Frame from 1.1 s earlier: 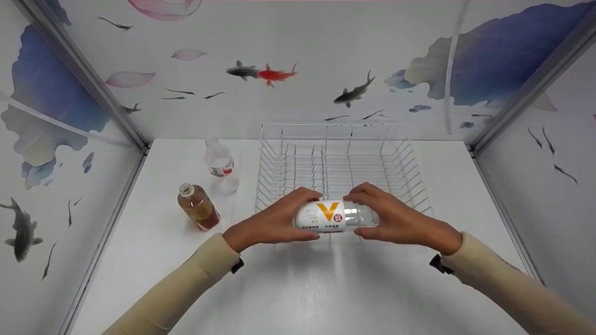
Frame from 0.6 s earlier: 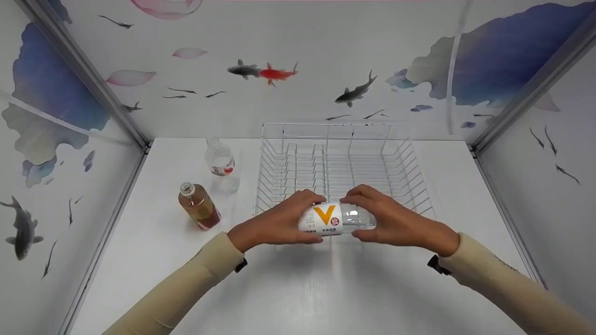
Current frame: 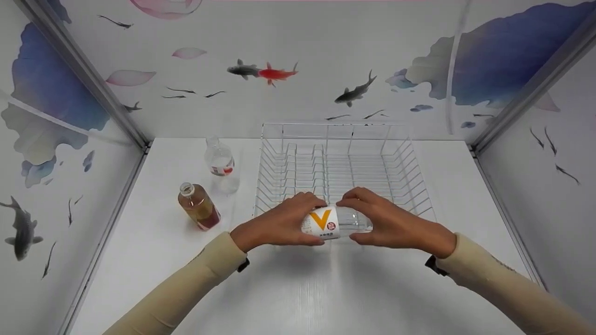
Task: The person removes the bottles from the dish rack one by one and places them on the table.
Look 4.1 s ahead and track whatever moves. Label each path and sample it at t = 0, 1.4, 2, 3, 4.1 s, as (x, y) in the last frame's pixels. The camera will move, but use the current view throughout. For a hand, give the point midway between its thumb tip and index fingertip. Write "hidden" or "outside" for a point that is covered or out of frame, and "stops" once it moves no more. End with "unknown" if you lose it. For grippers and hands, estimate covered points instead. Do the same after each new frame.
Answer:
clear bottle with white and orange V label: (335, 222) (296, 212) (264, 209) (241, 212) (231, 214)
left hand: (331, 226) (295, 222) (269, 217) (249, 220) (238, 220)
right hand: (347, 223) (378, 171) (389, 171) (397, 174) (401, 176)

